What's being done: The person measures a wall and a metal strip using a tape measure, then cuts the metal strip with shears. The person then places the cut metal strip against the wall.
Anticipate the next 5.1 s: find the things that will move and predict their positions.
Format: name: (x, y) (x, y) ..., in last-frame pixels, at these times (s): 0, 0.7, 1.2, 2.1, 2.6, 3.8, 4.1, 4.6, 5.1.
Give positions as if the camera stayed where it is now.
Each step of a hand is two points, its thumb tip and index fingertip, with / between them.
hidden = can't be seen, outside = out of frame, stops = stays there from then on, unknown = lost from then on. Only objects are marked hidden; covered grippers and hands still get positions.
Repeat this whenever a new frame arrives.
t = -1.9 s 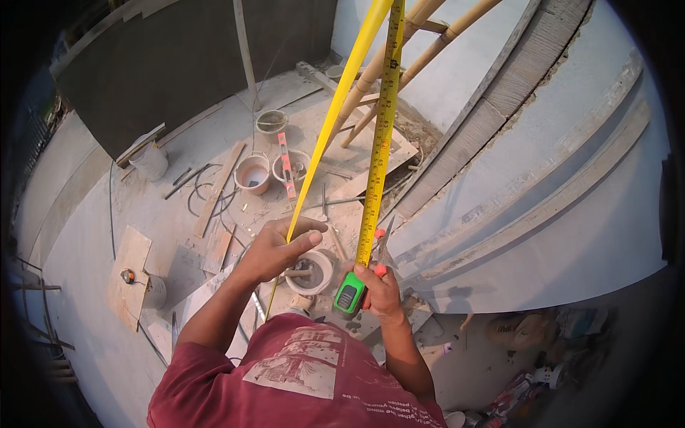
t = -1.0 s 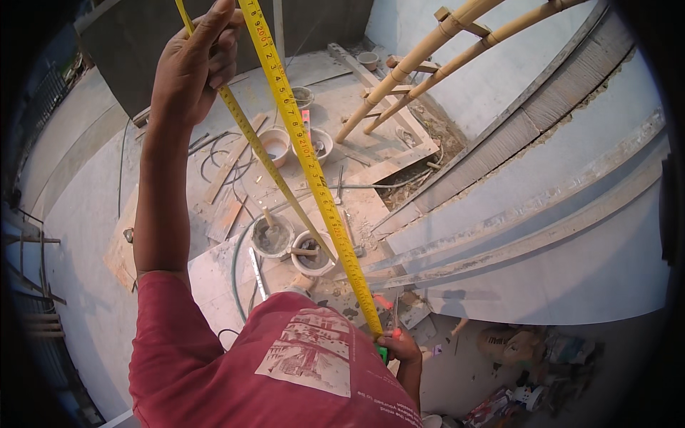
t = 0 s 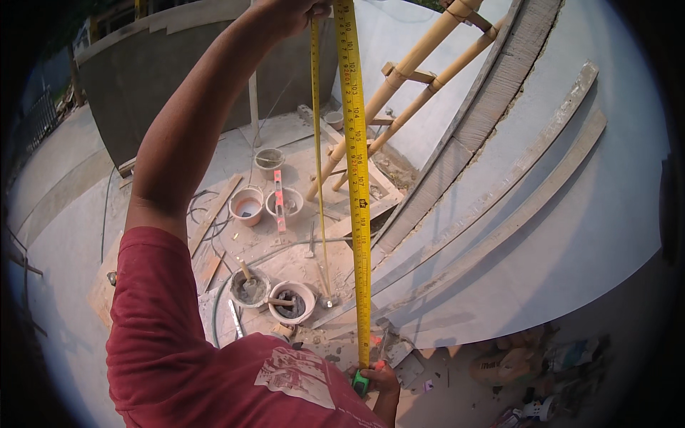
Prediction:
green and black tape measure: (361, 383) (363, 348) (375, 330) (403, 344) (546, 303) hidden hidden hidden hidden
orange-handled shears: (381, 356) (410, 331) (448, 330) (475, 322) (620, 265) hidden hidden hidden hidden
left hand: outside (373, 60)/(374, 61) (391, 141)/(384, 139) (397, 184)/(394, 182) (396, 185)/(397, 182) (400, 187)/(401, 186) stops
right hand: (361, 374)/(357, 364) (387, 355)/(378, 347) (416, 346)/(406, 336) (446, 332)/(439, 321) (593, 248)/(579, 253) unknown

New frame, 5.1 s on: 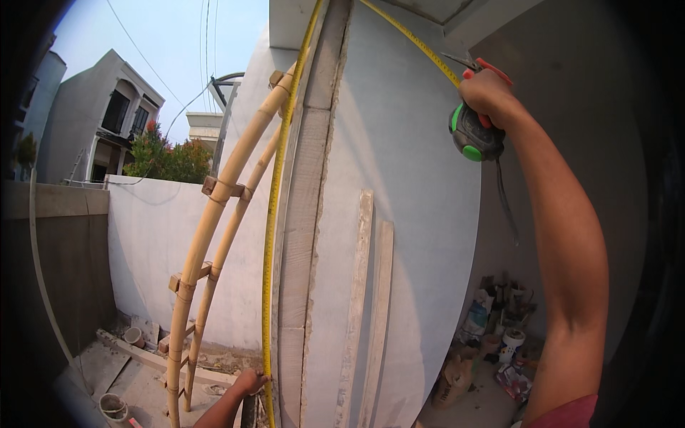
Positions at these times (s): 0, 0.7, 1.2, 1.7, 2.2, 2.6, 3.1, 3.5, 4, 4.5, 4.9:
green and black tape measure: (475, 133) (477, 131) (480, 141) (461, 411) hidden hidden hidden hidden hidden hidden hidden
orange-handled shears: (475, 67) (476, 67) (479, 76) (506, 363) hidden hidden hidden hidden hidden hidden hidden
left hand: (269, 379)/(263, 378) (269, 378)/(264, 377) (263, 380)/(261, 378) (201, 334)/(198, 324) (295, 340)/(295, 319) (391, 365)/(398, 356) (482, 363)/(488, 357) (540, 369)/(539, 365) (561, 385)/(565, 380) unknown
right hand: (470, 95)/(471, 101) (471, 84)/(469, 97) (468, 96)/(474, 99) (481, 369)/(471, 375) unknown

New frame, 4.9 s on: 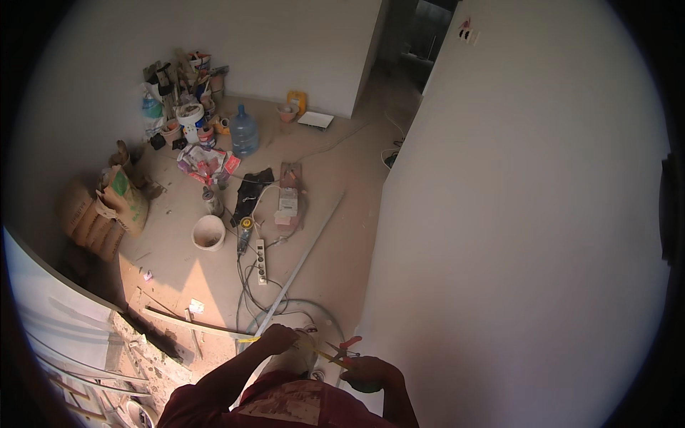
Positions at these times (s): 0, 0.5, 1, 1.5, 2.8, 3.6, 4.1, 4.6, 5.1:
green and black tape measure: (364, 381) (402, 325) (397, 225) (363, 185) hidden (294, 257) (307, 254) (310, 257) (314, 261)
orange-handled shears: (344, 354) (376, 302) (374, 221) (345, 190) hidden (281, 268) (294, 265) stops
long silver metal strip: (276, 305) (276, 305) (276, 305) (276, 305) (276, 305) (276, 305) (276, 305) (280, 313) (279, 320)
left hand: (290, 341)/(291, 340) (316, 303)/(313, 306) (313, 256)/(313, 261) (308, 223)/(316, 225) (228, 348)/(229, 345) (252, 329)/(252, 330) (266, 328)/(267, 327) (278, 304)/(273, 303) (285, 308)/(282, 305)
right hand: (342, 377)/(349, 373) (373, 303)/(375, 310) (381, 224)/(386, 232) (354, 186)/(357, 195) (307, 206)/(308, 206) (291, 268)/(291, 267) (295, 267)/(301, 262) (301, 269)/(304, 267) (303, 268)/(304, 265)

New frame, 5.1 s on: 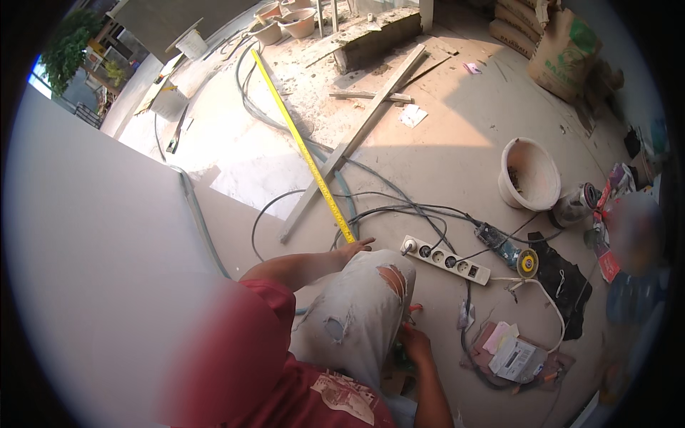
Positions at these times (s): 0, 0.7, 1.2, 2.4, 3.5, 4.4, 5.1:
green and black tape measure: (401, 353) (468, 367) (501, 374) (505, 424) (504, 426) (491, 427) outside
orange-handled shears: (411, 318) (473, 332) (500, 327) (506, 382) (507, 383) (497, 387) (491, 389)
long silver metal strip: (352, 243) (365, 208) (432, 207) (473, 313) (539, 402) (490, 395) (522, 406)
left hand: (364, 262)/(372, 261) (390, 234)/(391, 230) (343, 178)/(348, 174) (331, 164)/(337, 163) (434, 298)/(423, 289) (456, 356)/(468, 349) (465, 361)/(460, 350)
right hand: (399, 331)/(405, 334) (466, 347)/(469, 347) (496, 346)/(501, 343) (499, 404)/(504, 396) (498, 408)/(503, 400) (489, 410)/(495, 406) (484, 411)/(494, 404)

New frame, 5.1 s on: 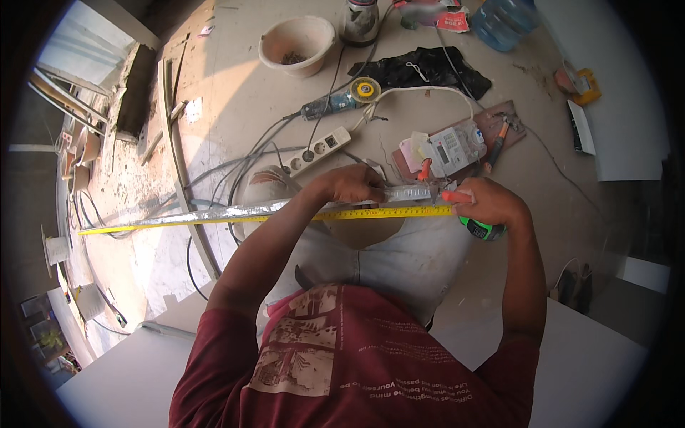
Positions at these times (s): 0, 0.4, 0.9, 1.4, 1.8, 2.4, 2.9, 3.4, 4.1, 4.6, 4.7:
green and black tape measure: (482, 227) (467, 228) (455, 242) (471, 245) (468, 245) (471, 232) (472, 240) (489, 247) hidden hidden hidden
orange-handled shears: (439, 194) (433, 194) (443, 227) (489, 215) (475, 218) (467, 213) (465, 219) (502, 238) (496, 271) (431, 278) (422, 290)
long silver metal strip: (238, 212) (237, 212) (249, 207) (228, 205) (212, 208) (188, 210) (198, 209) (223, 205) (212, 205) (224, 196) (225, 195)
left hand: (382, 202)/(377, 198) (382, 199)/(374, 198) (378, 194)/(370, 197) (376, 194)/(372, 193) (376, 189)/(374, 188) (385, 183)/(380, 187) (383, 185)/(377, 191) (375, 183)/(370, 184) (365, 177)/(360, 177) (367, 173)/(362, 170) (366, 172)/(362, 170)
right hand: (456, 213)/(461, 199) (455, 219)/(453, 204) (452, 253)/(456, 229) (468, 245)/(482, 230) (458, 263)/(481, 225) (466, 247)/(477, 218) (461, 248)/(463, 227) (476, 251)/(486, 248) (494, 278)/(492, 289) (436, 290)/(443, 286) (422, 303)/(426, 296)

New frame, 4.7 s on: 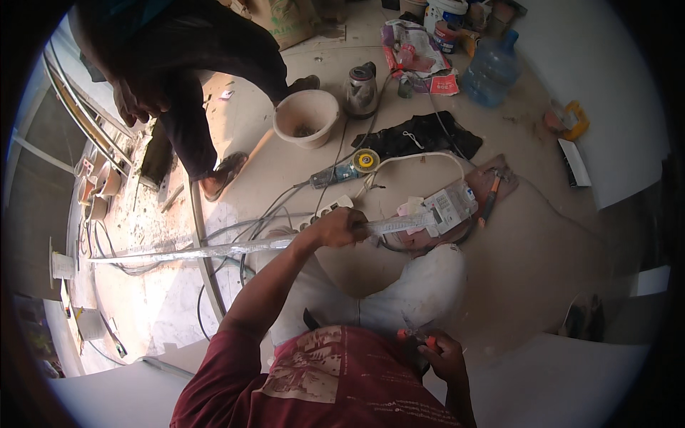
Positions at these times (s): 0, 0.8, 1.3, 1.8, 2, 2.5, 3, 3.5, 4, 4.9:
orange-handled shears: (417, 336) (453, 318) (429, 290) (377, 257) (377, 257) (380, 259) (381, 261) (378, 260) (368, 258) (360, 249)
long silver metal strip: (241, 248) (238, 245) (240, 240) (252, 239) (253, 240) (256, 243) (263, 243) (271, 239) (283, 233) (306, 230)
left hand: (364, 233)/(361, 232) (368, 232)/(364, 228) (363, 225)/(361, 216) (367, 227)/(362, 217) (366, 228)/(363, 218) (368, 233)/(366, 220) (370, 231)/(364, 222) (366, 225)/(359, 219) (358, 235)/(356, 223) (347, 226)/(341, 221)
right hand: (417, 347)/(422, 342) (441, 323)/(452, 308) (414, 293)/(429, 281) (366, 269)/(378, 261) (364, 268)/(377, 259) (368, 267)/(378, 268) (369, 269)/(382, 269) (368, 266)/(377, 263) (362, 267)/(370, 262) (356, 266)/(368, 248)

